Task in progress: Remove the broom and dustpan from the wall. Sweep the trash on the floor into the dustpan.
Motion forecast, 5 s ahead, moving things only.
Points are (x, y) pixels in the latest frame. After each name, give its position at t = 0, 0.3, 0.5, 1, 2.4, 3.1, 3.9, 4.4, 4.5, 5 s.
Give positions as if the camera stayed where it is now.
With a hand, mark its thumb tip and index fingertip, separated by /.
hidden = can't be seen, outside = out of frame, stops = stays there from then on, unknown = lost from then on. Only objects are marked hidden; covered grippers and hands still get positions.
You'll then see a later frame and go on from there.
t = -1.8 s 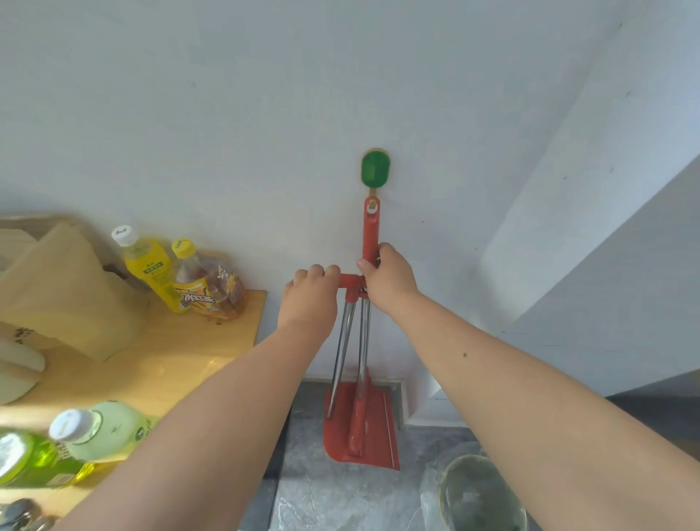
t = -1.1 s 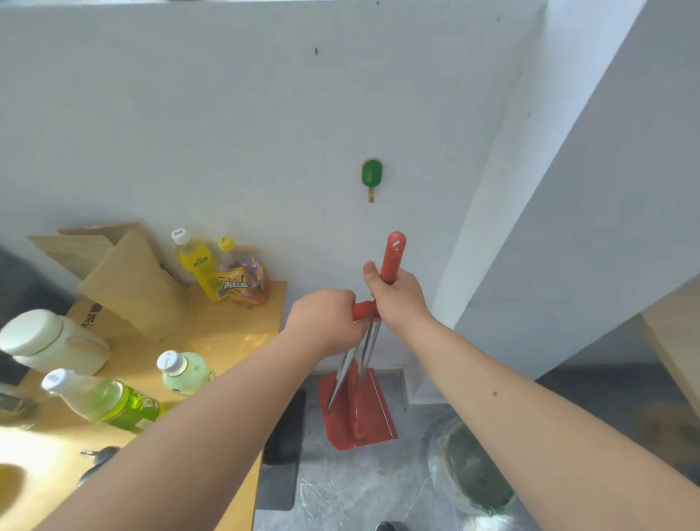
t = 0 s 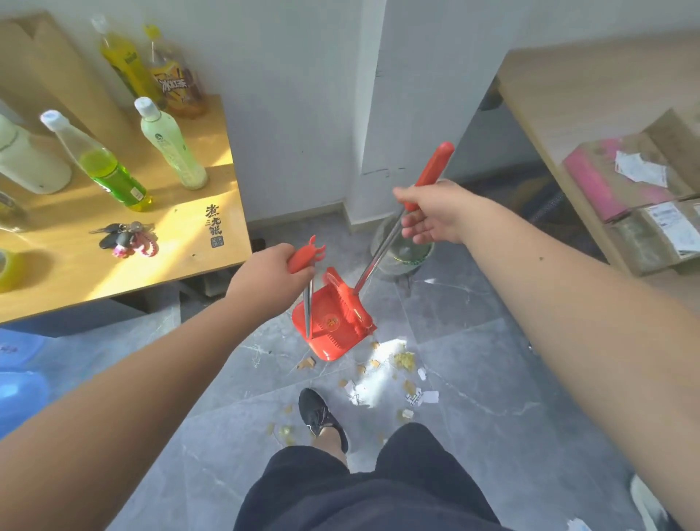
red broom with metal shaft: (378, 255) (420, 343) (458, 394) (478, 425) (439, 493) (396, 385) (339, 477) (305, 460) (321, 476) outside
red long-handled dustpan: (329, 319) (346, 399) (360, 446) (365, 484) (371, 525) (349, 496) outside outside outside outside
pile of paper scraps: (388, 383) (388, 383) (388, 383) (388, 383) (401, 473) (402, 521) outside (342, 520) outside outside
left hand: (310, 265)/(294, 276) (329, 357)/(313, 370) (337, 411)/(324, 431) (337, 494)/(312, 515) outside (353, 459)/(342, 468) outside outside outside outside
right hand: (395, 197)/(400, 207) (454, 278)/(439, 305) (475, 380)/(483, 382) (521, 473)/(516, 466) outside (412, 405)/(407, 392) (378, 527)/(375, 524) (345, 474)/(343, 477) (371, 496)/(367, 497) outside

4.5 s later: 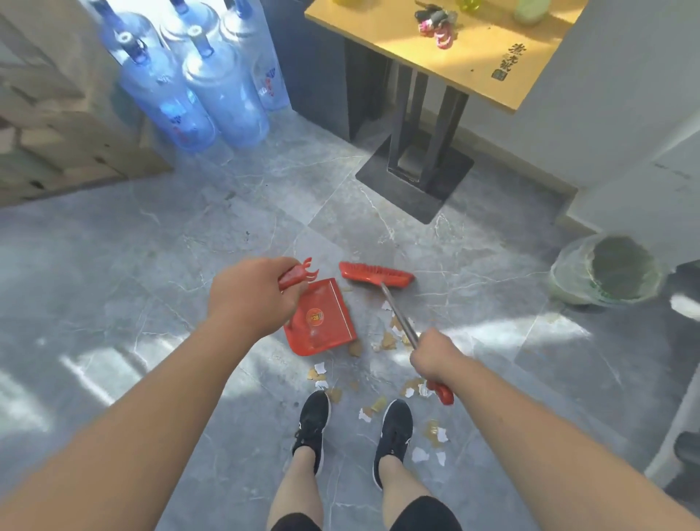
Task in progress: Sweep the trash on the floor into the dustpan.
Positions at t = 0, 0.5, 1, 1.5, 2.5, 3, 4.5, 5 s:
red broom with metal shaft: (398, 313) (393, 371) (295, 366) (291, 474) outside outside outside outside
red long-handled dustpan: (317, 317) (257, 395) (149, 454) outside outside outside outside outside
pile of paper scraps: (396, 356) (369, 399) (299, 427) (299, 479) (355, 500) outside (404, 413) (425, 392)
left hand: (302, 279)/(296, 278) (228, 334)/(224, 337) (126, 400)/(128, 395) (76, 492)/(77, 487) outside outside outside outside
right hand: (430, 358)/(423, 358) (440, 422)/(435, 423) (323, 403)/(325, 401) outside outside outside outside outside

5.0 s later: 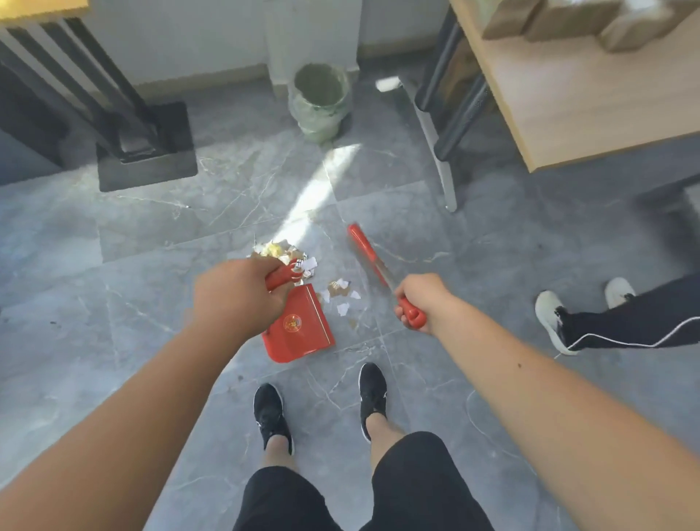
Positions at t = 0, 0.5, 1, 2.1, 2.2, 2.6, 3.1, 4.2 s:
red broom with metal shaft: (386, 276) (315, 319) (227, 306) (264, 274) (262, 267) (228, 240) (207, 280) (204, 294)
red long-handled dustpan: (294, 323) (216, 320) (143, 309) (147, 289) (149, 287) (128, 310) (84, 355) (43, 380)
pile of paper scraps: (293, 263) (293, 263) (246, 258) (233, 270) (230, 265) (209, 274) (187, 292) (163, 305)
left hand: (288, 280)/(276, 284) (210, 282)/(199, 283) (126, 277)/(120, 277) (88, 264)/(89, 263) (83, 271)/(82, 272) (71, 297)/(69, 301) (35, 349)/(38, 349) (8, 380)/(3, 377)
right hand: (404, 302)/(400, 297) (307, 349)/(308, 337) (233, 337)/(231, 326) (287, 310)/(285, 309) (297, 302)/(292, 303) (257, 261)/(258, 265) (246, 301)/(246, 306) (232, 328)/(225, 328)

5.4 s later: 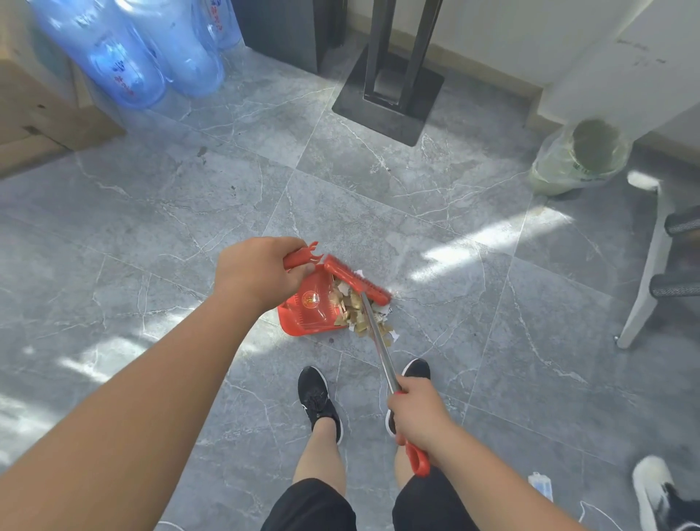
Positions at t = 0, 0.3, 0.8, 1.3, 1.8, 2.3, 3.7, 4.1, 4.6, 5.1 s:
red broom with metal shaft: (378, 343) (388, 325) (374, 340) (370, 340) (421, 377) (392, 395) (310, 372) (336, 372) (326, 376) (328, 371)
red long-handled dustpan: (310, 300) (307, 305) (302, 312) (305, 340) (329, 352) (299, 328) (281, 320) (281, 320) (269, 326) (248, 329)
pile of paper scraps: (359, 311) (360, 312) (352, 320) (355, 356) (370, 386) (341, 357) (286, 340) (296, 336) (286, 343) (265, 340)
left hand: (311, 260)/(302, 256) (316, 267)/(299, 259) (297, 278)/(278, 279) (308, 305)/(286, 311) (306, 339)/(308, 324) (293, 290)/(289, 276) (277, 283)/(277, 269) (279, 285)/(281, 270) (251, 283)/(241, 275) (226, 278)/(212, 270)
right hand: (403, 406)/(399, 405) (408, 389)/(406, 389) (387, 388)/(386, 394) (397, 359)/(392, 356) (443, 393)/(435, 389) (395, 418)/(394, 392) (311, 415)/(306, 411) (327, 414)/(323, 409) (322, 428)/(321, 427) (319, 419)/(313, 406)

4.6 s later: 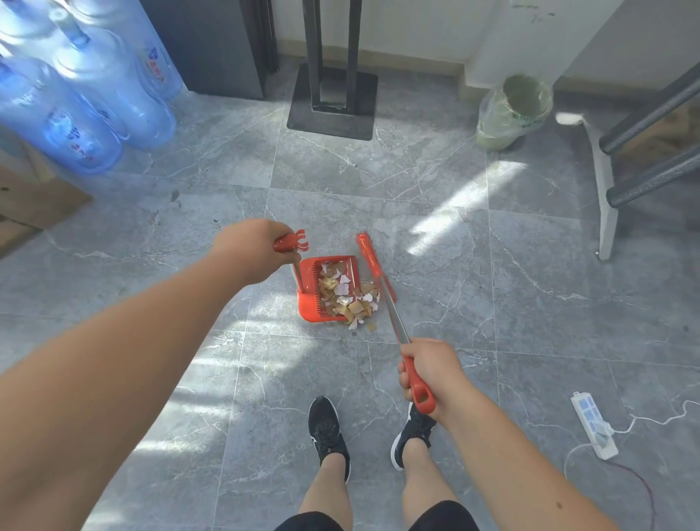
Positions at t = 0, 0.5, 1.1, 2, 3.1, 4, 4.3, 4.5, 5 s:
red broom with metal shaft: (393, 312) (387, 316) (345, 305) (344, 315) (329, 361) (348, 366) (359, 362) (354, 370) (347, 367)
red long-handled dustpan: (326, 288) (307, 298) (298, 293) (294, 308) (277, 336) (276, 335) (278, 334) (276, 321) (231, 340)
pile of paper scraps: (347, 296) (324, 304) (309, 299) (304, 316) (287, 342) (284, 342) (285, 338) (281, 324) (237, 342)
left hand: (300, 252)/(287, 249) (275, 256)/(260, 253) (269, 252)/(257, 248) (271, 277)/(258, 274) (249, 301)/(243, 294) (245, 302)/(237, 295) (225, 296)/(212, 298) (216, 295)/(201, 301) (175, 315)/(163, 317)
right hand: (404, 358)/(405, 354) (395, 359)/(384, 351) (367, 338)/(364, 331) (362, 335)/(361, 328) (346, 392)/(345, 392) (369, 405)/(366, 410) (374, 409)/(371, 407) (368, 412)/(364, 414) (359, 411)/(353, 414)

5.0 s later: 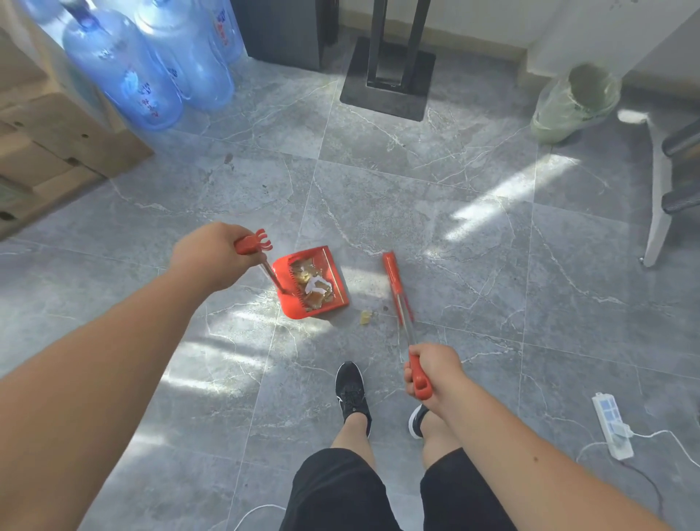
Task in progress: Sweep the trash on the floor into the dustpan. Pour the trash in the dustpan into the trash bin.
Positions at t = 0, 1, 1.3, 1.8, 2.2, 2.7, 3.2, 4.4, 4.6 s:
red broom with metal shaft: (406, 321) (379, 338) (404, 320) (497, 261) (652, 183) outside outside outside outside
red long-handled dustpan: (308, 282) (325, 341) (340, 337) (420, 258) (580, 164) outside outside outside outside
pile of paper scraps: (313, 285) (330, 346) (345, 343) (425, 261) (584, 169) outside outside outside outside
left hand: (265, 253)/(255, 254) (297, 327)/(288, 324) (301, 309)/(293, 307) (385, 222)/(372, 226) (545, 113)/(529, 120) outside outside outside outside
right hand: (414, 360)/(409, 362) (416, 363)/(414, 369) (436, 343)/(435, 346) (527, 297)/(524, 298) (679, 214)/(681, 208) outside outside outside outside

